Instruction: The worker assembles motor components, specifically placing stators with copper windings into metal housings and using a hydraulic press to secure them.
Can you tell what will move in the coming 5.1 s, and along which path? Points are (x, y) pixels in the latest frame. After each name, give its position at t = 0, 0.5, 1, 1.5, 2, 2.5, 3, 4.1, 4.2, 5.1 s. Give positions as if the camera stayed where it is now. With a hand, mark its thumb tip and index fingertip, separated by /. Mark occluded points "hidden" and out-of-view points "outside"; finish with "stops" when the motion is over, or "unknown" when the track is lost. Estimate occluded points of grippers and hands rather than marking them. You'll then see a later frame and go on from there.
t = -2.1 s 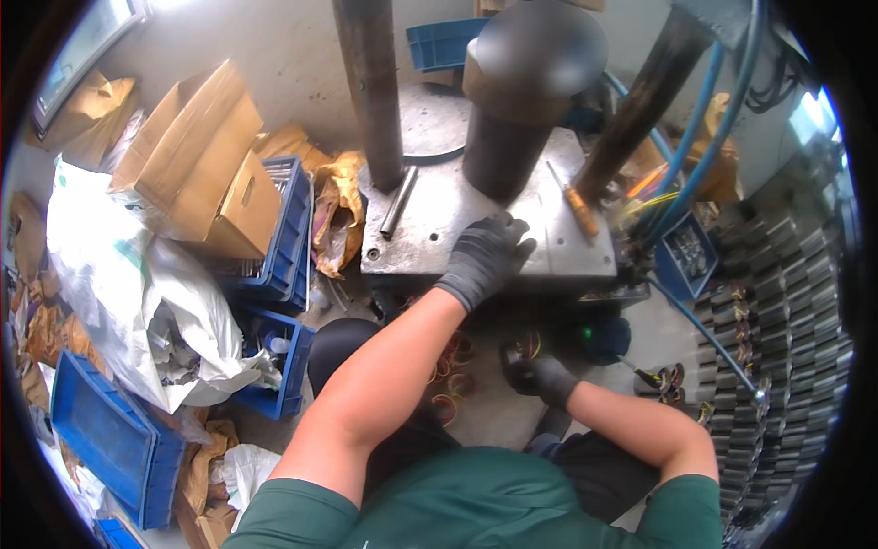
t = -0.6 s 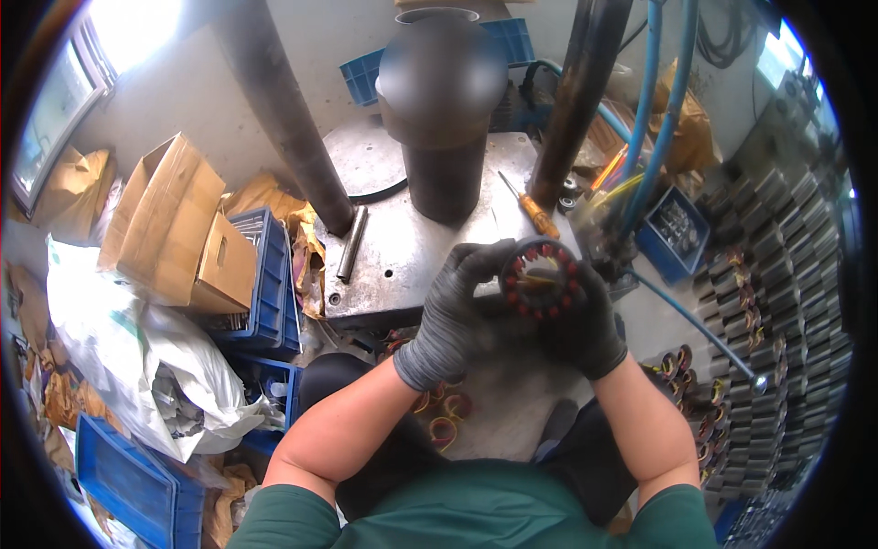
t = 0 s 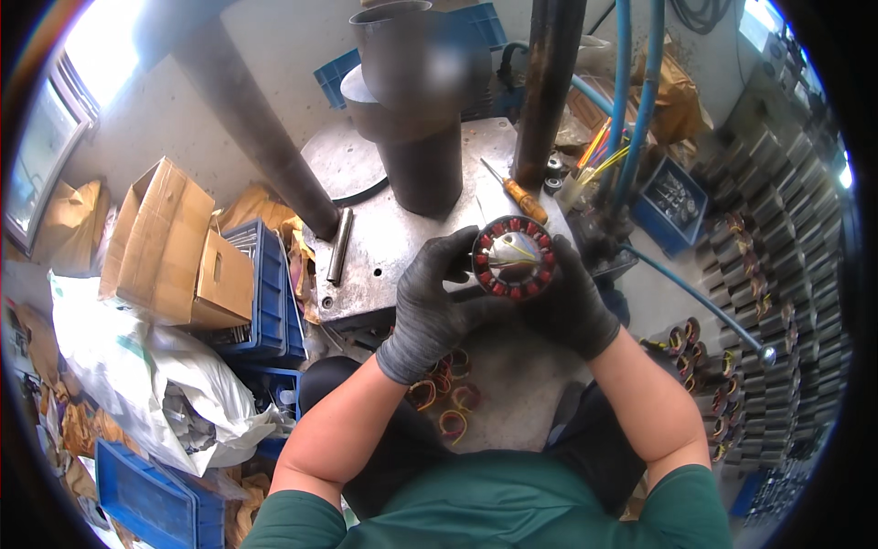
stator with red copper windings: (514, 258) (522, 252) (517, 251) (508, 247) (513, 252) (545, 277) (540, 302) (557, 294) (556, 294) (519, 277)
left hand: (504, 302)/(473, 232) (495, 286)/(481, 241) (477, 256)/(477, 234) (470, 242)/(481, 233) (474, 255)/(477, 239) (521, 322)/(531, 288) (538, 302)/(529, 254) (553, 333)/(534, 246) (553, 330)/(532, 247) (516, 304)/(488, 231)
right hand: (510, 286)/(500, 246) (520, 276)/(502, 244) (557, 239)/(519, 238) (549, 224)/(516, 243) (550, 226)/(516, 238) (578, 234)/(517, 246) (567, 266)/(522, 257) (610, 236)/(532, 250) (612, 235)/(526, 251) (559, 241)/(552, 236)

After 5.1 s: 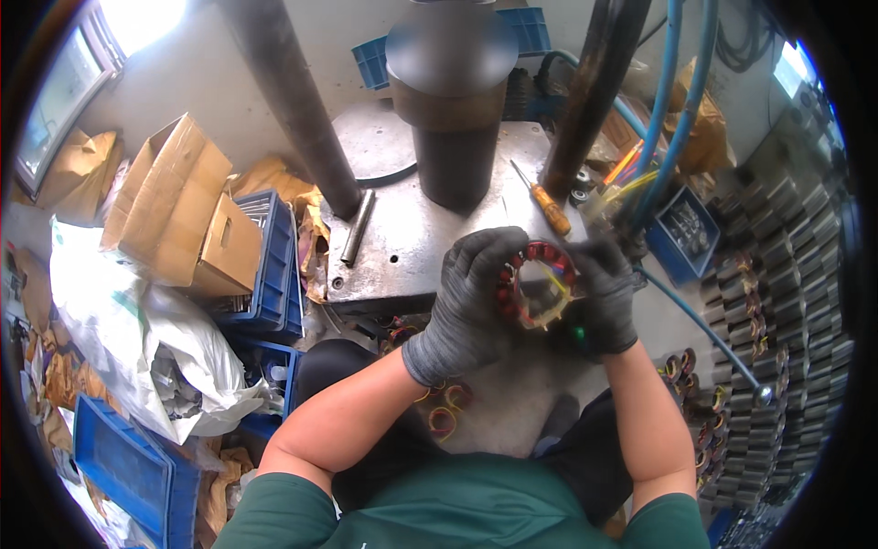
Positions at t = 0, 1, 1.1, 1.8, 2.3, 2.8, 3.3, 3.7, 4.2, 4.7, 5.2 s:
stator with red copper windings: (536, 284) (483, 249) (485, 251) (504, 270) (520, 280) (516, 286) (495, 259) (455, 72) outside stops
thin metal rod: hidden hidden hidden (628, 262) (603, 299) (590, 312) (627, 287) (506, 238) (504, 224) (508, 228) (529, 236)
left hand: (531, 311)/(518, 233) (507, 281)/(447, 197) (510, 280)/(452, 200) (512, 300)/(488, 221) (527, 307)/(513, 232) (523, 328)/(517, 242) (505, 288)/(487, 218) (485, 127)/(435, 27) (456, 4)/outside (441, 11)/outside (457, 19)/outside
right hand: (579, 254)/(572, 247) (530, 298)/(521, 285) (545, 282)/(540, 272) (622, 266)/(621, 254) (588, 297)/(595, 284) (566, 294)/(576, 278) (601, 267)/(610, 257) (494, 288)/(489, 262) (500, 274)/(496, 260) (499, 274)/(497, 257) (545, 265)/(531, 246)

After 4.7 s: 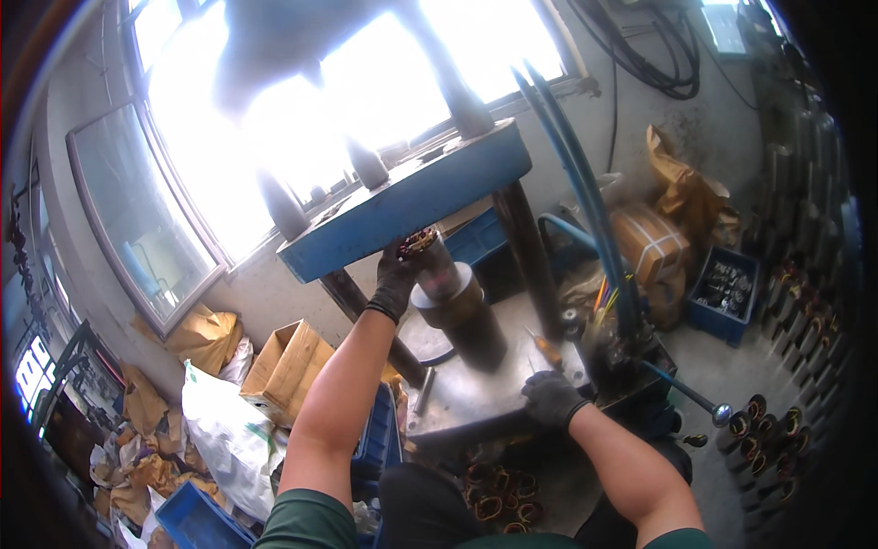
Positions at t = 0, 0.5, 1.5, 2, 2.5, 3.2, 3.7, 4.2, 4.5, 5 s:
cylindrical metal housing: hidden hidden hidden hidden hidden hidden hidden outside outside (404, 548)
left hand: (428, 251)/(415, 236) (438, 253)/(411, 235) outside outside outside outside outside outside outside (399, 548)/(397, 545)
right hand: (527, 405)/(526, 393) (544, 389)/(531, 379) unknown

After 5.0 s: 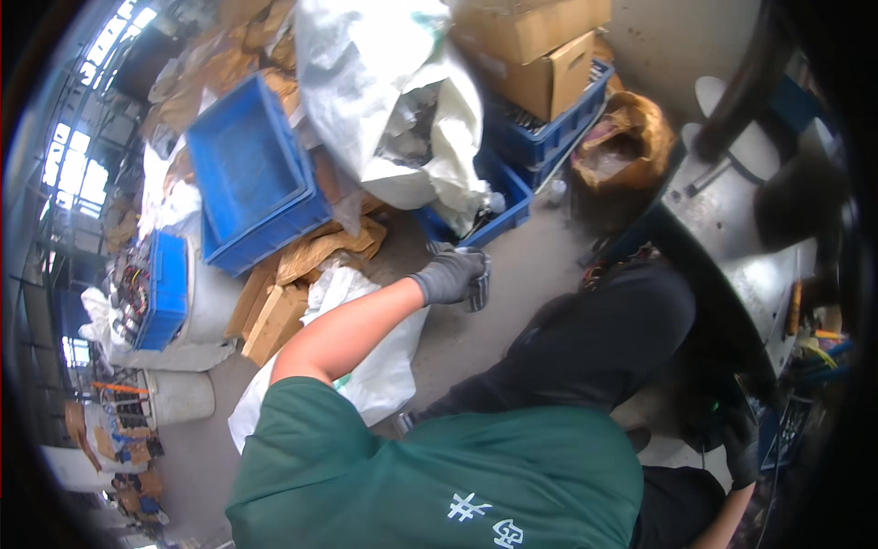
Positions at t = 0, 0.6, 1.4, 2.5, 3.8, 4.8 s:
cylindrical metal housing: (471, 274) (555, 238) (536, 250) stops
cylindrical metal housing: hidden hidden (367, 334) (456, 305) (504, 245) (504, 245)
bunch of white and grey striped wrapping paper: (476, 281) (561, 268) (557, 260) (570, 265) (533, 299) (534, 168)
left hand: (477, 282)/(476, 274) (540, 271)/(547, 242) (363, 351)/(371, 340) (447, 305)/(441, 285) (515, 280)/(522, 257) (484, 290)/(481, 279)
right hand: (729, 432)/(731, 416) (602, 297)/(604, 203) (548, 233)/(542, 218) (558, 241)/(556, 224) (534, 288)/(518, 239) (591, 183)/(586, 167)

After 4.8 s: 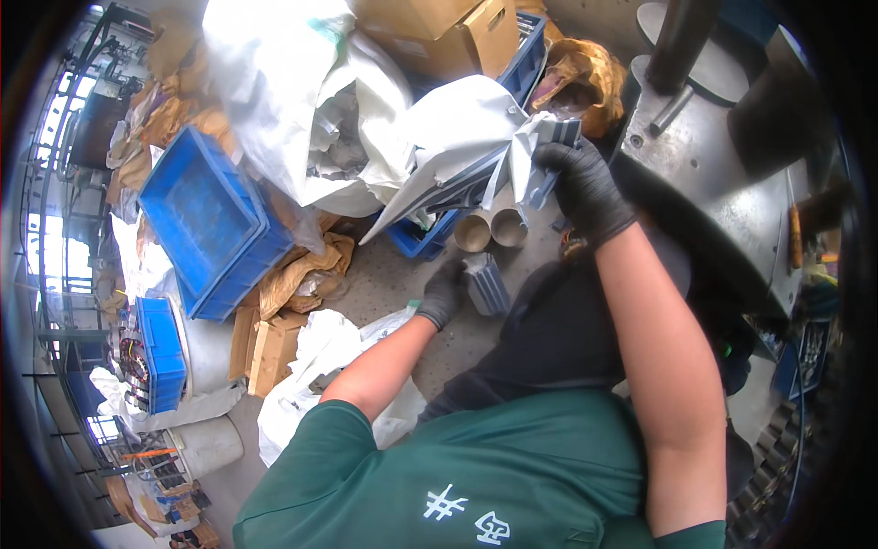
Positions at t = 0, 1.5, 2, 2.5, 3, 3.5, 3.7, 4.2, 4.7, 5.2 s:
white woven sack with green stripe: (336, 382) (336, 382) (320, 417) (335, 400) (335, 400) (335, 400) (335, 400) (335, 400) (335, 400) (343, 399)
cylindrical metal housing: (486, 284) hidden hidden (416, 287) stops
cylindrical metal housing: hidden hidden hidden (385, 383) (398, 375) (350, 344) (430, 292) hidden hidden hidden
bunch of white and grey striped wrapping paper: (473, 148) (460, 235) (400, 249) (482, 183) (484, 176) (507, 155) (533, 158) (471, 273) (426, 223) (466, 200)
left hand: (465, 277)/(460, 267) (413, 219)/(436, 210) (334, 350)/(339, 344) (384, 379)/(368, 381) (393, 371)/(383, 369) (348, 345)/(345, 318) (434, 296)/(431, 278) (445, 230)/(440, 200) (367, 382)/(366, 381) (370, 401)/(361, 375)
right hand: (540, 150)/(532, 133) (506, 168)/(485, 136) (392, 168)/(383, 148) (489, 121)/(478, 106) (496, 123)/(488, 116) (515, 108)/(512, 99) (549, 121)/(544, 109) (472, 220)/(457, 207) (443, 157)/(442, 147) (485, 135)/(487, 128)

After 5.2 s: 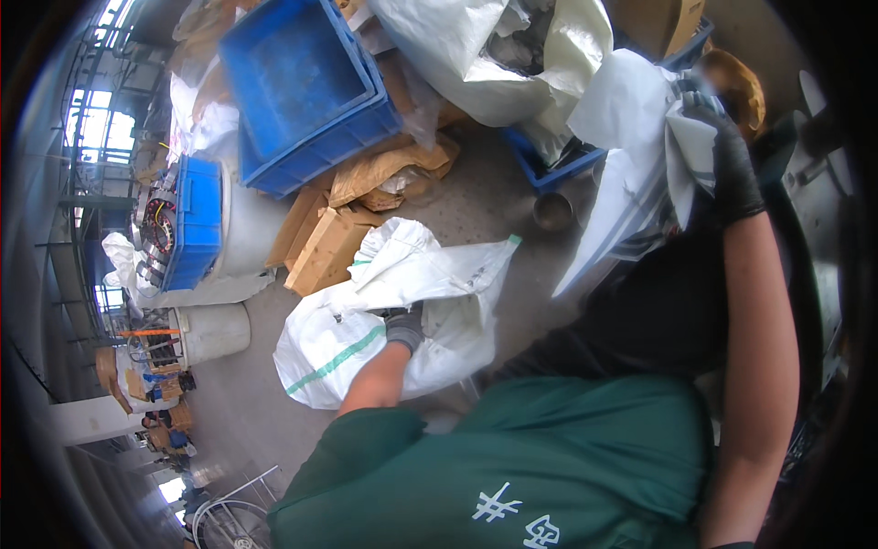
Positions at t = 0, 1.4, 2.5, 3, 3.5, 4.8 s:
white woven sack with green stripe: (391, 316) (389, 306) (414, 317) stops
bunch of white and grey striped wrapping paper: (642, 154) (668, 148) (672, 135) (651, 171) (660, 189) hidden
left hand: (415, 325)/(414, 294) (405, 308)/(415, 300) (491, 269)/(493, 259) (551, 196)/(550, 188) (672, 159)/(649, 118) (566, 94)/(568, 63)
right hand: (689, 104)/(682, 98) (720, 114)/(709, 112) (736, 114)/(726, 104) (703, 120)/(692, 105) (659, 127)/(647, 118) (588, 102)/(588, 102)

